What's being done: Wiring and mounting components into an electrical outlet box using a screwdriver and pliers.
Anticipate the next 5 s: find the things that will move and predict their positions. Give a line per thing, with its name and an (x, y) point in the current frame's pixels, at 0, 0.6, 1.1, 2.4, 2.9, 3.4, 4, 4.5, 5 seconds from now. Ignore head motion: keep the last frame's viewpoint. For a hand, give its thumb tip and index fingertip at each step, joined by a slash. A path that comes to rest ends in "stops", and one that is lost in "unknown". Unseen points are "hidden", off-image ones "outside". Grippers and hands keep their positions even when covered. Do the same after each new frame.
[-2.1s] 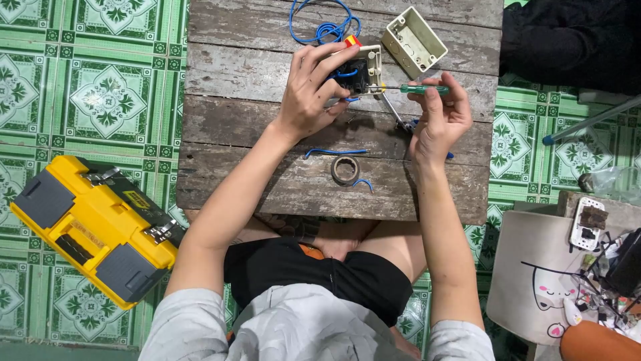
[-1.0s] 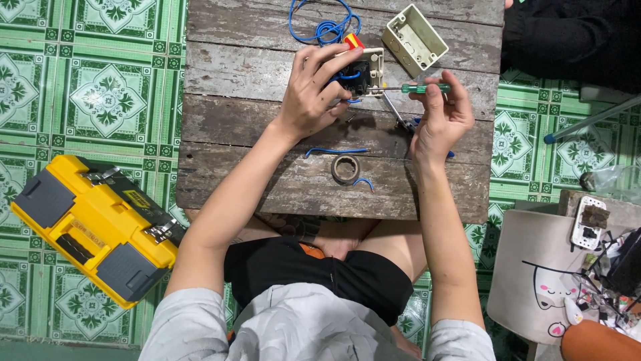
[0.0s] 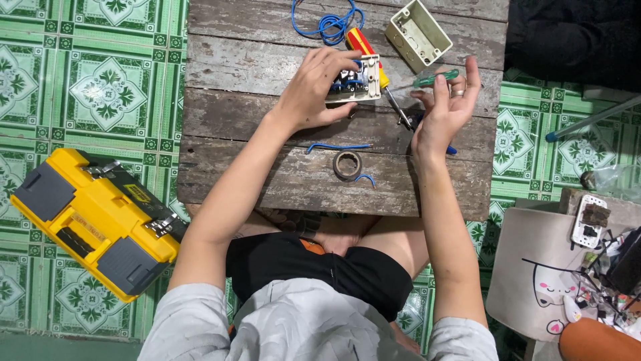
white socket plate with yellow face: (351, 79) (348, 86) (346, 88) (353, 86) (348, 89) (349, 90) (342, 89) (356, 78) (357, 77)
small green-handled screwdriver: (425, 81) (416, 92) (414, 93) (409, 94) (404, 94) (407, 94) (417, 89) (429, 89) (422, 88)
left hand: (356, 101)/(356, 69) (346, 108)/(363, 73) (350, 86)/(353, 86) (347, 94)/(353, 88) (347, 86)/(354, 93) (350, 91)/(345, 104) (339, 110)/(357, 91) (359, 100)/(368, 73) (363, 98)/(370, 81)
right hand: (438, 78)/(473, 57) (432, 79)/(467, 53) (424, 80)/(455, 56) (418, 84)/(447, 57) (419, 79)/(431, 62) (421, 78)/(432, 62) (430, 77)/(445, 67) (448, 80)/(464, 71) (425, 88)/(465, 63)

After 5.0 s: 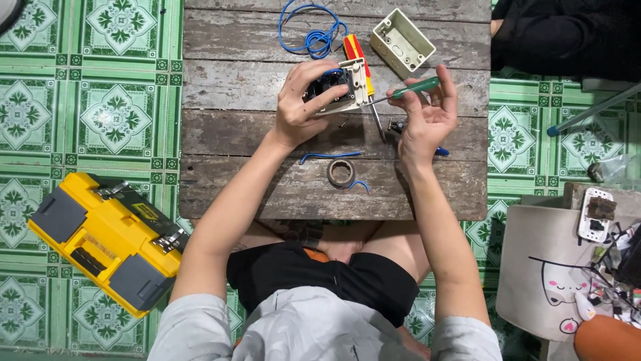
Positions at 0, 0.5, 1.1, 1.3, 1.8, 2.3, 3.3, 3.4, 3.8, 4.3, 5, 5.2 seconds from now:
small green-handled screwdriver: (403, 92) (397, 94) (395, 94) (395, 95) (393, 95) (393, 92) (388, 92) stops
left hand: (347, 107)/(350, 91) (351, 115)/(352, 98) (348, 113)/(351, 97) (348, 115)/(351, 98) (343, 107)/(351, 98) (350, 110)/(354, 100) (341, 105)/(347, 89) (339, 101)/(347, 90) (339, 96)/(349, 87) (333, 101)/(351, 87) (343, 100)/(350, 88) (342, 99)/(349, 88)
right hand: (406, 92)/(442, 65) (398, 95)/(429, 76) (399, 97)/(429, 82) (397, 97)/(427, 82) (395, 98)/(425, 82) (397, 92)/(426, 69) (413, 90)/(425, 67) (412, 90)/(424, 68) (419, 89)/(424, 67) stops

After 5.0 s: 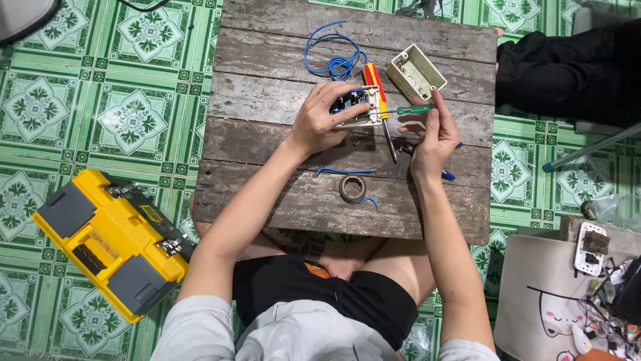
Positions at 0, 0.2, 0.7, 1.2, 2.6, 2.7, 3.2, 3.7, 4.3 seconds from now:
right hand: (435, 110)/(437, 90) (434, 111)/(436, 93) (436, 110)/(442, 90) (432, 114)/(441, 94) (427, 112)/(428, 100) (425, 113)/(422, 108) (418, 109)/(410, 113) (404, 122)/(403, 119) (399, 125)/(404, 118)

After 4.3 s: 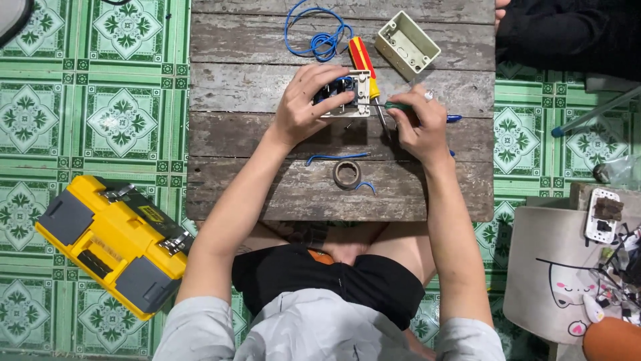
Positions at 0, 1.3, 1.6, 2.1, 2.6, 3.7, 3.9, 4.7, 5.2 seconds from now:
small green-handled screwdriver: (392, 105) (393, 115) (394, 114) (391, 114) (386, 112) (383, 117) (383, 114) (380, 112) (391, 104)
left hand: (351, 106)/(357, 95) (354, 118)/(361, 100) (360, 112)/(364, 100) (358, 114)/(363, 97) (350, 115)/(355, 94) (352, 120)/(356, 97) (351, 121)/(356, 97) (352, 115)/(357, 98) (347, 112)/(347, 92)
right hand: (387, 109)/(391, 101) (383, 115)/(385, 105) (386, 112)/(386, 107) (385, 114)/(385, 110) (378, 115)/(381, 107) (379, 113)/(376, 114) (379, 115)/(376, 118) (375, 118)/(369, 115) (399, 103)/(393, 93)

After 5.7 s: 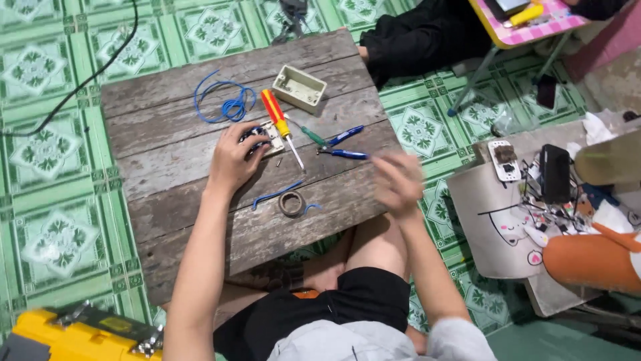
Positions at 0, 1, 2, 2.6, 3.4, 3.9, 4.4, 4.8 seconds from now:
white socket plate with yellow face: (260, 140) (263, 143) (260, 144) (259, 148) (252, 143) (265, 148) (251, 157) (238, 156)
cream plastic outlet box: (298, 88) (298, 88) (298, 88) (304, 92) (285, 105) (287, 111) (263, 141) (263, 144)
left hand: (267, 142)/(267, 139) (270, 148)/(267, 136) (266, 145)/(263, 145) (262, 164)/(249, 123) (262, 161)/(241, 119) (277, 168)/(247, 117) (280, 167)/(242, 115) (277, 169)/(243, 121)
right hand: (371, 179)/(371, 158) (424, 225)/(422, 216) (410, 157)/(401, 161) (313, 115)/(323, 77) (298, 128)/(295, 92) (308, 107)/(303, 104) (274, 165)/(267, 127) (282, 158)/(265, 145)

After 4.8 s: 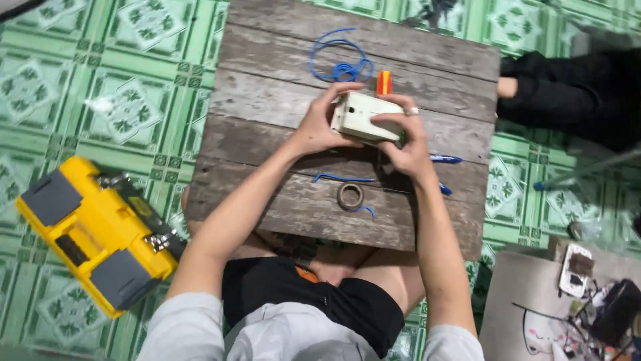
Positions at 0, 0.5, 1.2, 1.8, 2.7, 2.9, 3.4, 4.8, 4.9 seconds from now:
white socket plate with yellow face: (337, 116) (341, 121) (343, 120) (345, 119) (349, 125) (345, 134) (345, 131) (338, 141) (339, 142)
cream plastic outlet box: (370, 118) (375, 123) (378, 125) (379, 123) (351, 137) (346, 135) (346, 124) (338, 129) (339, 130)
left hand: (366, 149)/(362, 84) (373, 146)/(368, 95) (374, 142)/(370, 105) (376, 136)/(374, 103) (347, 146)/(349, 115) (342, 150)/(343, 123) (333, 146)/(341, 108) (327, 155)/(331, 123) (329, 156)/(333, 122)
right hand: (377, 140)/(371, 120) (384, 142)/(373, 126) (384, 148)/(405, 96) (384, 138)/(395, 105) (360, 150)/(368, 141) (350, 162)/(360, 128) (354, 152)/(370, 115) (350, 154)/(358, 126) (352, 154)/(358, 128)

